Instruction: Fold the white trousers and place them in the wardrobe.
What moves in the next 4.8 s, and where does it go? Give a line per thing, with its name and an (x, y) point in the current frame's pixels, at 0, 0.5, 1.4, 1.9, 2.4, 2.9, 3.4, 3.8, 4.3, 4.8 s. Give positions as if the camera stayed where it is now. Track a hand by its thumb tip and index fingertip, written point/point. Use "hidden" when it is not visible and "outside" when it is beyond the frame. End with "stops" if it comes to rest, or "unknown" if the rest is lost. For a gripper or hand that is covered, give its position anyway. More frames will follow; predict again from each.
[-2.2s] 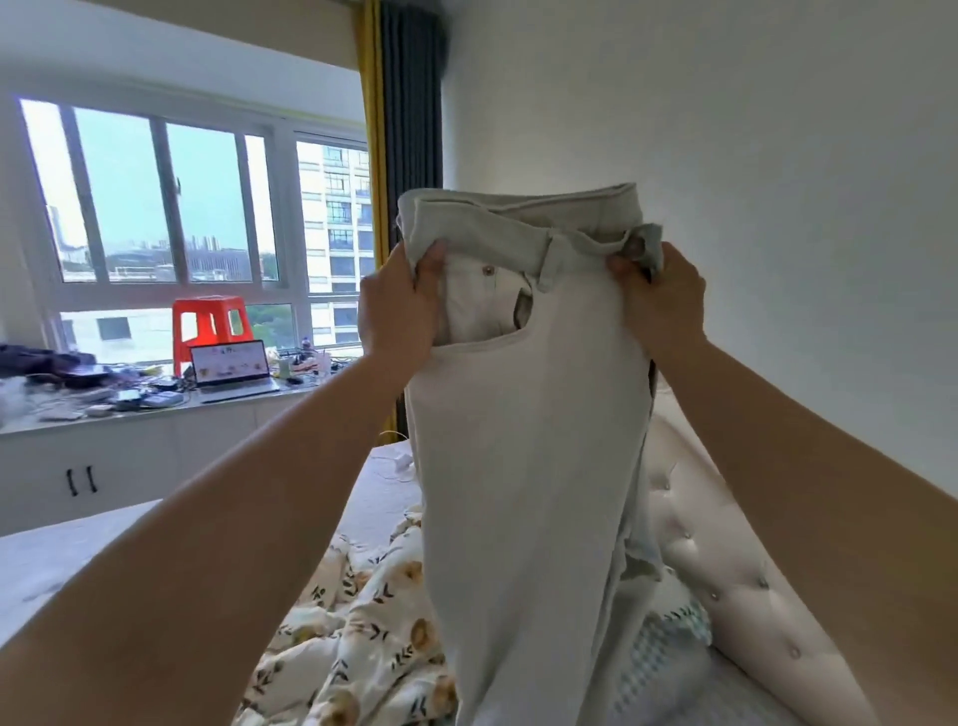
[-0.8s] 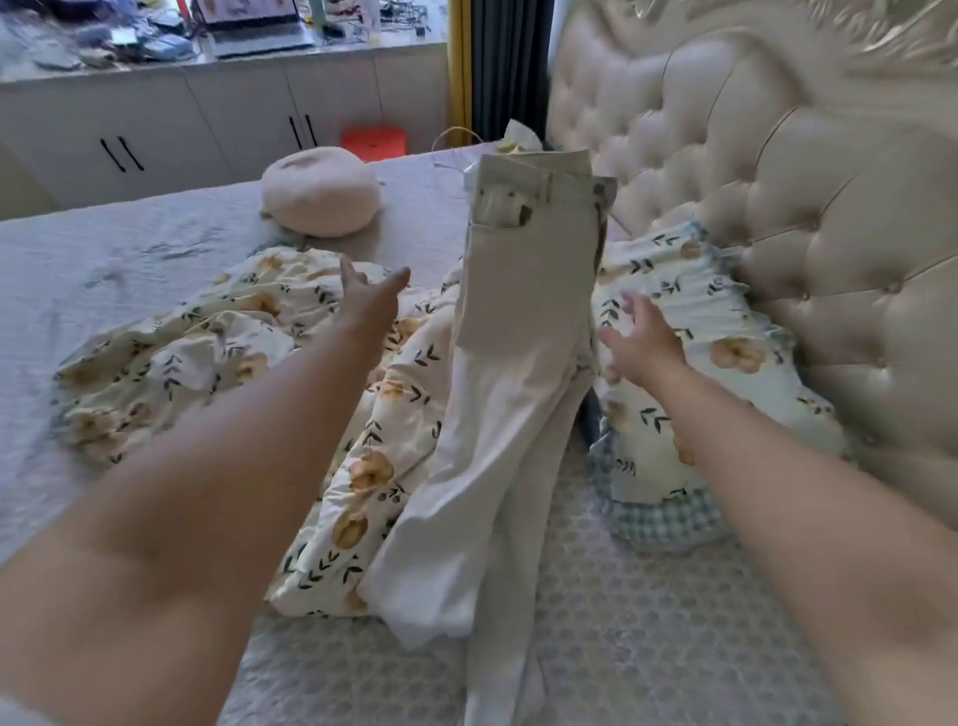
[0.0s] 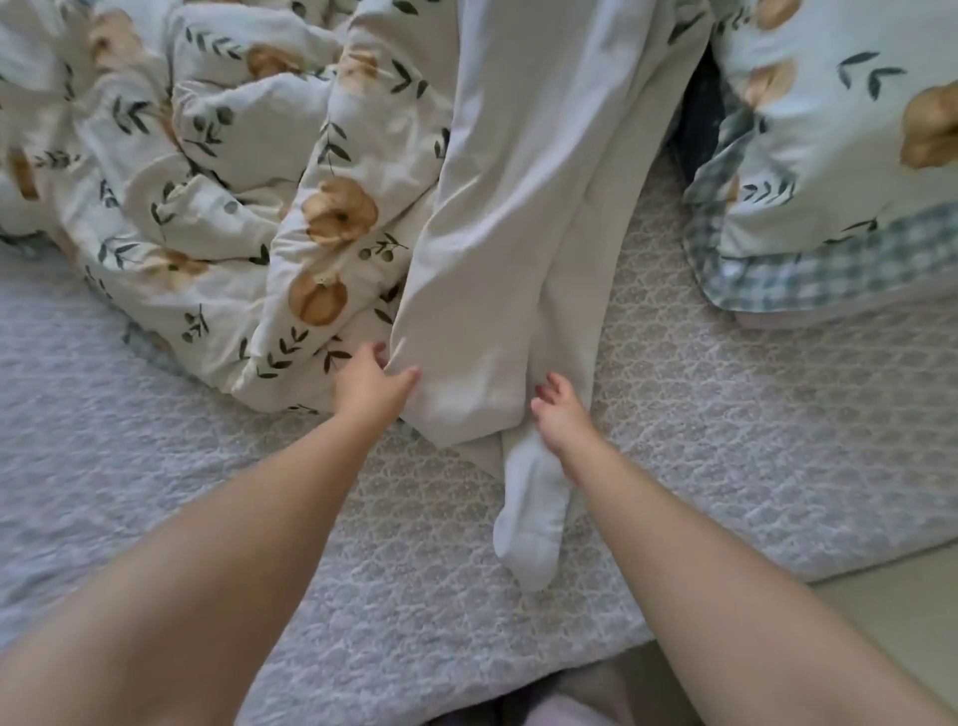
white trousers: (524, 217) (531, 203) (534, 236) (517, 255) (528, 243) (556, 232) (576, 245) (563, 300) (582, 281) (567, 268)
left hand: (415, 364)/(382, 344) (401, 362)/(415, 385) (450, 541)/(422, 511) (348, 504)/(368, 490) (383, 505)/(406, 485) (545, 606)/(541, 575) (519, 549)/(512, 540) (540, 537)/(534, 534) (516, 552)/(491, 593) (480, 609)/(480, 610)
right hand: (534, 405)/(546, 380) (576, 396)/(591, 399) (422, 613)/(414, 558) (515, 534)/(539, 541) (524, 548)/(507, 542) (558, 536)/(543, 547) (669, 557)/(668, 553) (614, 543)/(625, 564) (660, 521)/(663, 546) (610, 615)/(600, 621)

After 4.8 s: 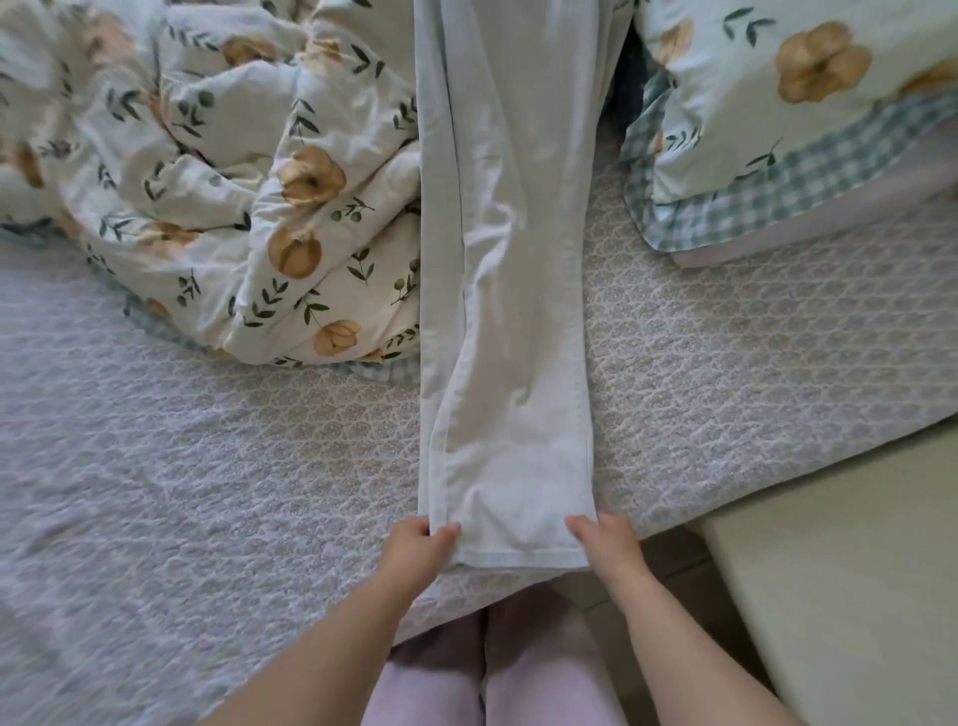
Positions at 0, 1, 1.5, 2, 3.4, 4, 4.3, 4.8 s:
white trousers: (509, 210) outside outside (527, 94) (531, 125) (558, 35) (533, 107) (532, 225)
left hand: (453, 520)/(455, 525) (370, 290)/(369, 304) (396, 18)/(402, 51) (416, 384)/(411, 426) (407, 430)/(416, 407) (430, 343)/(432, 352) (444, 454)/(464, 457) (456, 565)/(473, 541)
right hand: (570, 520)/(562, 528) (613, 296)/(618, 306) outside (611, 406)/(615, 431) (620, 457)/(591, 453) (634, 359)/(626, 366) (645, 452)/(632, 453) (642, 556)/(613, 551)

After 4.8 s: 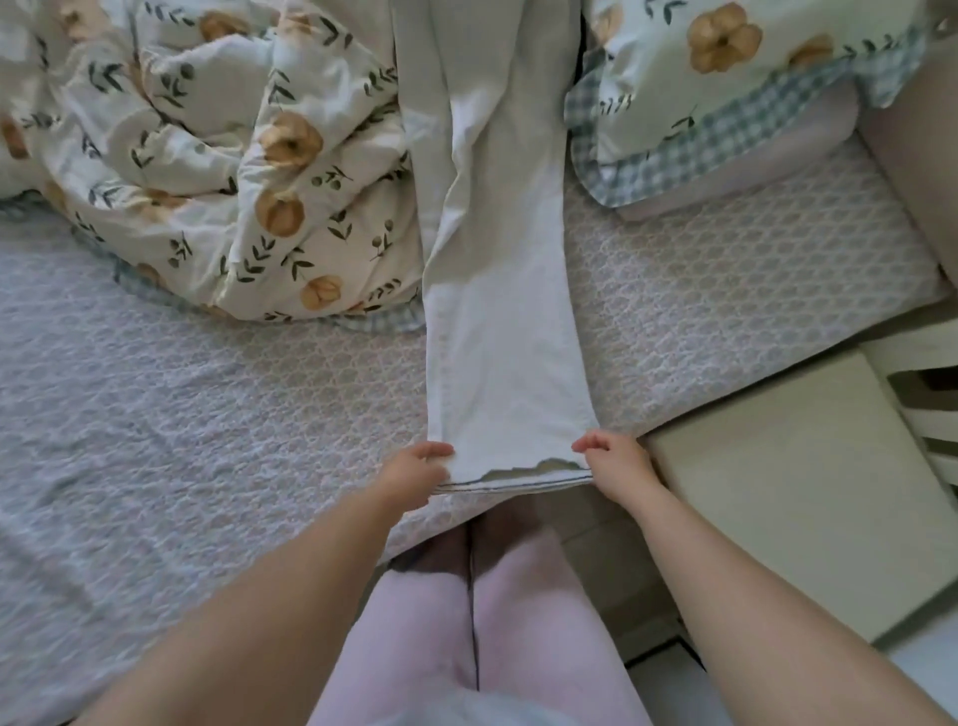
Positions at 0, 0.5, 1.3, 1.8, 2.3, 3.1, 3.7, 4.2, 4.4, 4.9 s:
white trousers: (491, 180) (498, 264) (496, 241) (495, 237) (495, 238) (510, 255) (511, 239) (505, 207) (505, 212) (505, 224)
left hand: (440, 471)/(454, 452) (460, 446)/(460, 455) (459, 334)/(450, 336) (450, 354)/(446, 357) (495, 397)/(486, 323) (503, 489)/(504, 436) (468, 232)/(473, 259) (425, 194)/(421, 181) (456, 200)/(427, 175) (508, 307)/(491, 268)
right hand: (593, 454)/(569, 451) (575, 440)/(572, 442) (552, 328)/(554, 328) (566, 329)/(576, 335) (541, 383)/(526, 325) (592, 449)/(569, 416) (552, 276)/(545, 270) (526, 252)/(531, 215) (523, 244)/(531, 207) (510, 303)/(508, 265)

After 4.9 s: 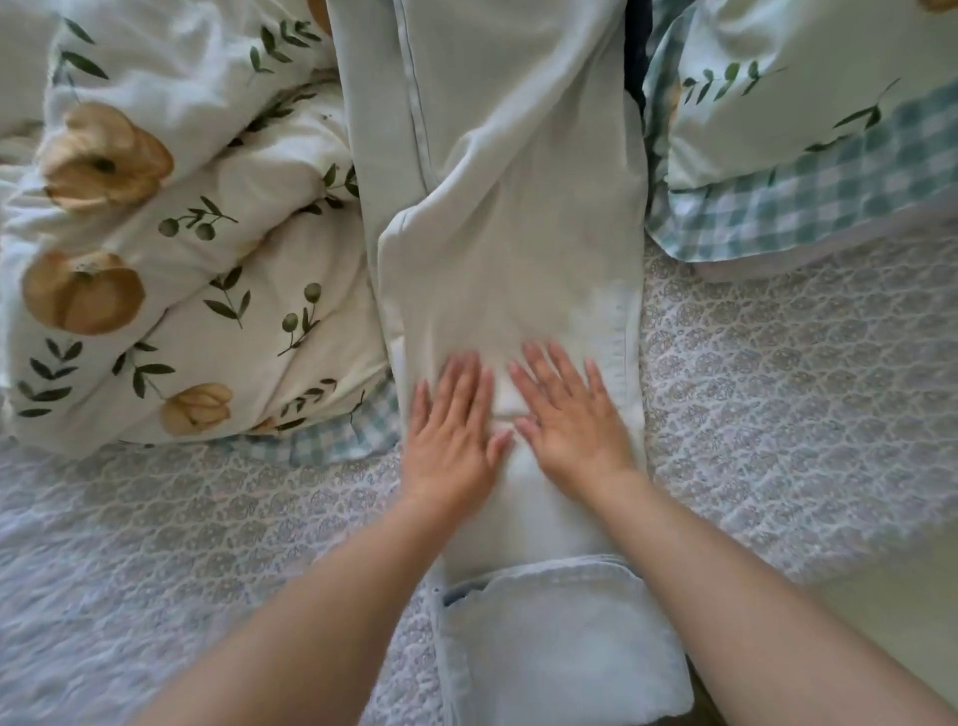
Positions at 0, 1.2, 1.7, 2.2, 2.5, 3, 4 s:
white trousers: (509, 284) (524, 400) (534, 337) (517, 295) (513, 293) (509, 177) (535, 288)
left hand: (512, 422)/(485, 356) (487, 723)/(511, 621) (453, 457)/(459, 467) (443, 522)/(434, 487) (439, 493)/(436, 508) (427, 447)/(410, 464) (445, 667)/(412, 613)
right hand: (515, 409)/(513, 350) (639, 695)/(602, 599) (663, 420)/(656, 425) (617, 456)/(638, 458) (614, 457)/(630, 458) (627, 422)/(634, 423) (692, 615)/(701, 609)

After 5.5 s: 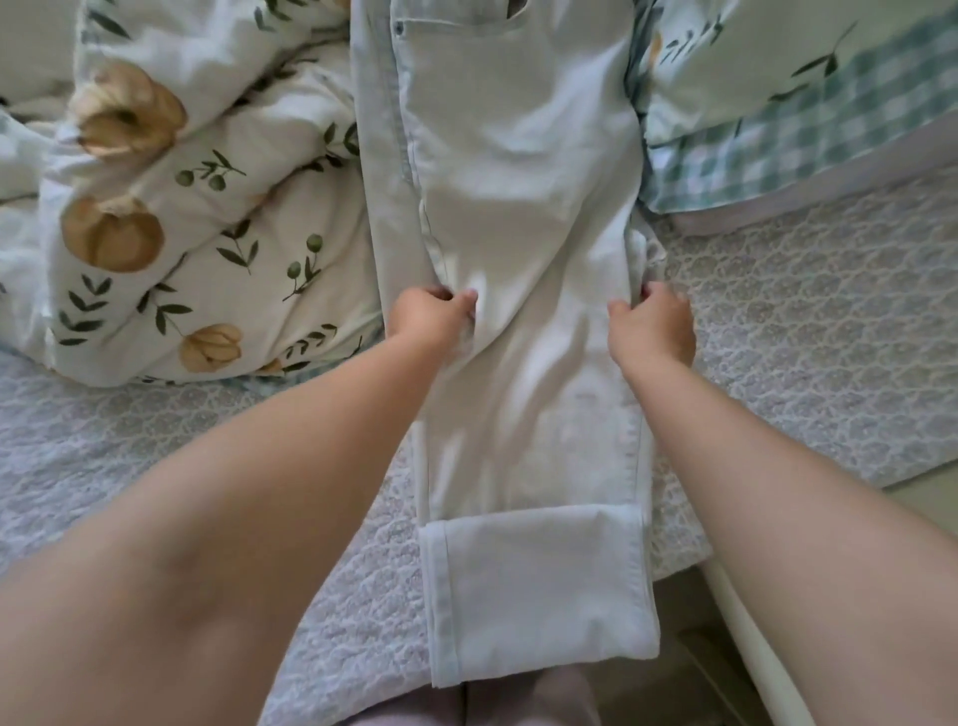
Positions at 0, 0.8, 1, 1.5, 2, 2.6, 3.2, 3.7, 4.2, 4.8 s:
white trousers: (524, 314) (522, 267) (519, 258) (507, 236) (503, 208) (500, 181) (511, 280) (519, 374) (528, 393) (527, 349)
left hand: (470, 288)/(463, 307) (425, 165)/(427, 172) (385, 145)/(389, 172) (408, 77)/(386, 87) (420, 60)/outside (463, 120)/(445, 54) (459, 351)/(438, 295) (479, 625)/(475, 523) (477, 634)/(506, 568) (475, 538)/(494, 541)
right hand: (625, 294)/(640, 295) (655, 229)/(650, 251) (665, 234)/(672, 254) (596, 194)/(598, 183) outside/(424, 24) (486, 103)/(491, 41) (558, 325)/(564, 270) (564, 651)/(567, 533) (619, 654)/(608, 595) (630, 575)/(624, 553)

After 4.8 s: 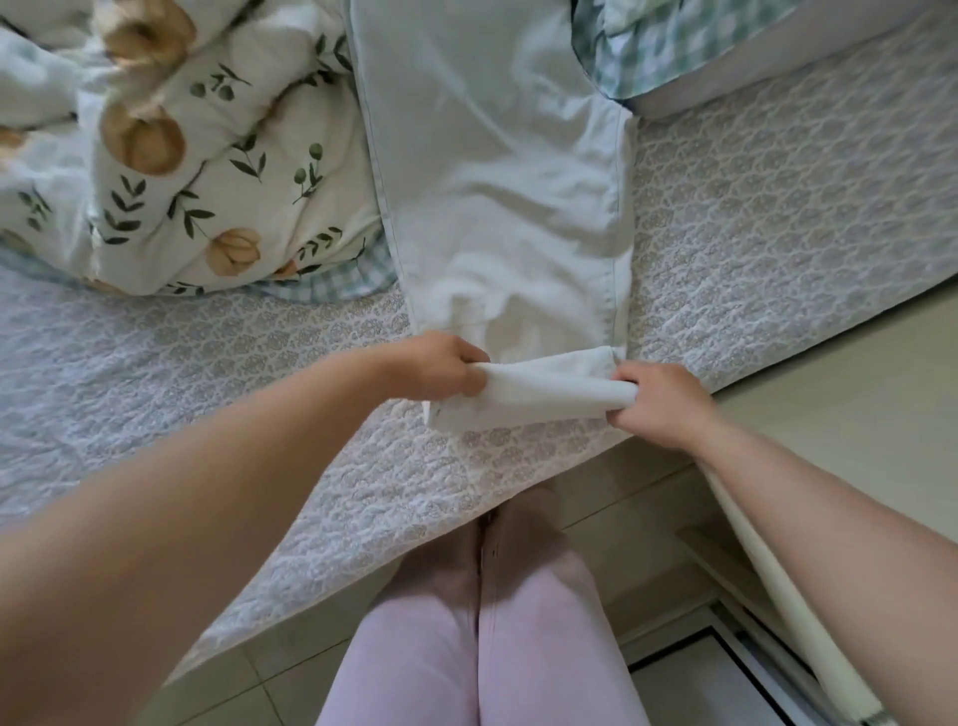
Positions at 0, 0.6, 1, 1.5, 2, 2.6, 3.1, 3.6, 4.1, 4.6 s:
white trousers: (509, 217) (494, 165) (490, 166) (494, 176) (495, 180) (514, 287) (505, 264) (510, 261) (510, 258) (524, 410)
left hand: (476, 379)/(493, 382) (437, 316)/(422, 314) (459, 292)/(427, 238) (494, 367)/(469, 291) (447, 340)/(461, 283) (464, 484)/(467, 470) (444, 321)/(409, 280) (498, 401)/(466, 329) (439, 411)/(465, 359) (415, 504)/(436, 486)
right hand: (611, 412)/(605, 395) (578, 280)/(592, 277) (573, 272)/(595, 207) (552, 370)/(551, 282) (586, 302)/(549, 261) (632, 456)/(624, 472) (572, 317)/(566, 278) (558, 389)/(569, 323) (600, 392)/(562, 344) (643, 489)/(627, 486)

